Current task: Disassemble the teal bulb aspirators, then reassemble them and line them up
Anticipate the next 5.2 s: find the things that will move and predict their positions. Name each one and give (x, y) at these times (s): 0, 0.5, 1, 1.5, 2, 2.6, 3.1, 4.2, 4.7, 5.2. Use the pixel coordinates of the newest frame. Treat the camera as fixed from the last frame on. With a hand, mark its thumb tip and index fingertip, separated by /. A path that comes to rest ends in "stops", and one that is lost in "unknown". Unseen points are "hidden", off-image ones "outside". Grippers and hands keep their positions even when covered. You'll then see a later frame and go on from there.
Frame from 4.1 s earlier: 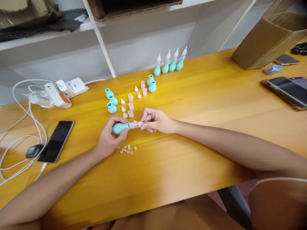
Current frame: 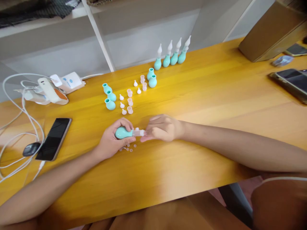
teal bulb aspirator with clear nozzle: (129, 133) (132, 130) (169, 81) (203, 43) (193, 48) (192, 51) stops
white cone nozzle tip: (139, 91) (139, 91) (139, 91) (139, 91) (139, 91) (139, 91) (139, 91) (139, 102) (142, 124) (139, 129)
left hand: (137, 138)/(129, 133) (137, 144)/(132, 126) (126, 131)/(131, 126) (129, 131)/(135, 133) (131, 133)/(137, 133) (133, 134)/(138, 134) (132, 133)/(137, 134) (130, 143)/(137, 140) (133, 147)/(141, 145) (131, 143)/(134, 142)
right hand: (142, 140)/(151, 138) (143, 127)/(148, 124) (173, 57)/(174, 57) (213, 20)/(211, 15) (204, 28)/(205, 26) (201, 30)/(204, 28) outside/(216, 1) (148, 103)/(139, 104) (149, 126)/(145, 127) (134, 123)/(144, 129)

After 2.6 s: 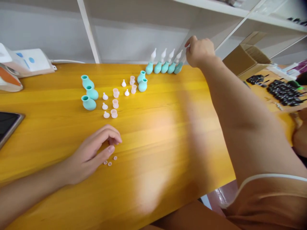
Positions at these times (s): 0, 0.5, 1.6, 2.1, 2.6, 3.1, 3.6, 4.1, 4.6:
white cone nozzle tip: (127, 93) (127, 93) (126, 106) (126, 133) (122, 141) (117, 152) stops
left hand: (114, 145)/(120, 145) (113, 144)/(120, 145) (108, 154)/(118, 151) (112, 159)/(121, 157) (110, 156)/(114, 155) (112, 156)/(107, 158) (115, 156)/(110, 153) (116, 157)/(112, 152) (111, 152)/(111, 147)
right hand: (190, 48)/(192, 47) (213, 12)/(207, 26) (135, 109)/(125, 107) (134, 136)/(129, 137) (116, 130)/(128, 138) (111, 139)/(126, 149) (114, 140)/(125, 152) (114, 141)/(124, 154) (115, 139)/(126, 151)

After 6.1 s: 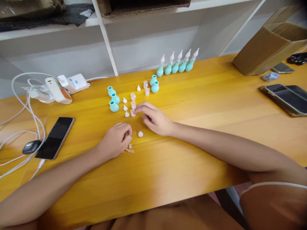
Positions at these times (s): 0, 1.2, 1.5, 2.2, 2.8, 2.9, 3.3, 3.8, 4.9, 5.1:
clear pinkish plastic chamber: (133, 113) (140, 115) (140, 114) (139, 118) (138, 123) (138, 122) (137, 123) (136, 125) stops
tiny translucent valve: hidden (133, 151) (133, 135) (131, 123) (133, 124) stops
left hand: (127, 134)/(128, 138) (132, 142)/(135, 143) (134, 135)/(132, 133) (131, 124)/(125, 121) (132, 124)/(125, 121) (133, 125)/(126, 122) (135, 127)/(127, 124) (134, 128)/(128, 125) stops
right hand: (145, 117)/(135, 116) (142, 120)/(135, 116) (142, 119)/(136, 114) (138, 122)/(135, 116) (137, 128)/(134, 118) (137, 128)/(134, 119) (137, 127)/(134, 120) (136, 130)/(134, 122) stops

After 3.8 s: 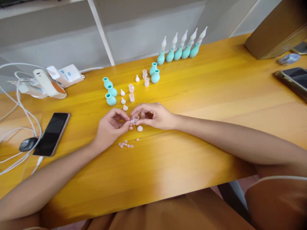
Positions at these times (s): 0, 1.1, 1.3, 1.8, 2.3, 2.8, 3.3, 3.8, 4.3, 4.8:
clear pinkish plastic chamber: (135, 119) (135, 119) (135, 119) (135, 120) (136, 120) (136, 118) (136, 119) (137, 120) (136, 121) (128, 123)
tiny translucent valve: (131, 121) (131, 120) (132, 121) (131, 121) (132, 122) (133, 120) (133, 120) (133, 121) (132, 121) (124, 121)
left hand: (133, 123)/(126, 120) (133, 121)/(126, 119) (133, 121)/(127, 121) (133, 122)/(129, 123) (135, 122)/(130, 123) (134, 121)/(130, 120) (135, 121)/(130, 120) (135, 122)/(130, 122) (137, 128)/(132, 117) (130, 125)/(129, 122)
right hand: (135, 125)/(132, 116) (134, 124)/(132, 116) (135, 124)/(132, 116) (135, 125)/(132, 118) (135, 126)/(133, 119) (135, 123)/(134, 116) (135, 125)/(134, 118) (135, 126)/(134, 117) (135, 127)/(133, 115) (141, 112)/(139, 115)

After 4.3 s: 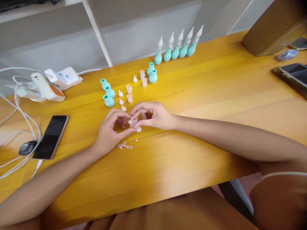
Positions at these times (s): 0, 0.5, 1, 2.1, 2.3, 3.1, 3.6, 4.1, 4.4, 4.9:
white cone nozzle tip: (139, 129) (139, 129) (140, 122) (135, 128) (135, 129) (134, 127) (133, 127) (134, 122) (134, 119) (143, 100)
clear pinkish plastic chamber: (134, 121) (127, 124) (128, 123) (131, 129) (130, 130) (130, 128) (128, 129) (129, 123) (128, 122) (136, 103)
tiny translucent valve: (130, 122) (123, 123) (125, 121) hidden hidden hidden hidden hidden hidden hidden
left hand: (135, 129)/(131, 118) (128, 126)/(128, 123) (130, 127)/(129, 122) (136, 133)/(131, 131) (135, 133)/(130, 133) (135, 131)/(129, 131) (134, 131)/(127, 131) (132, 128)/(126, 126) (132, 129)/(125, 123) (111, 113)/(110, 114)
right hand: (133, 128)/(131, 116) (138, 113)/(137, 116) (133, 120)/(143, 127) (132, 124)/(142, 130) (131, 126)/(143, 131) (128, 121)/(138, 131) (128, 122)/(137, 130) (130, 115)/(141, 125) (131, 111)/(144, 121) (143, 89)/(153, 106)

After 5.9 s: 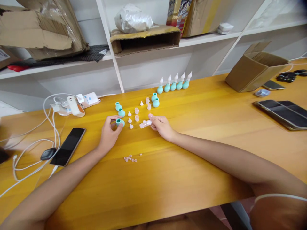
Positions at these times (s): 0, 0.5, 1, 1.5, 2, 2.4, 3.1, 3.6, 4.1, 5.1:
white cone nozzle tip: (149, 122) (147, 130) (145, 133) (145, 136) (143, 138) (144, 140) hidden hidden (143, 138) (166, 83)
clear pinkish plastic chamber: (143, 125) (142, 133) (140, 135) (140, 137) (138, 139) (140, 141) (139, 142) (139, 142) (138, 138) (165, 88)
teal rubber bulb: (120, 123) (131, 138) (132, 139) (132, 142) (132, 142) (134, 143) (133, 144) (133, 144) (131, 141) (164, 93)
left hand: (121, 124)/(119, 121) (136, 139)/(137, 136) (138, 140)/(137, 135) (137, 143)/(136, 137) (137, 144)/(136, 135) (140, 146)/(138, 137) (138, 146)/(137, 138) (139, 147)/(138, 138) (139, 145)/(136, 133) (134, 141)/(136, 134)
right hand: (149, 114)/(157, 126) (147, 122)/(156, 132) (144, 128)/(153, 136) (143, 132)/(150, 139) (140, 137)/(150, 141) (141, 140)/(148, 144) (140, 143)/(152, 144) (139, 145)/(150, 146) (139, 135)/(149, 141) (163, 80)/(169, 84)

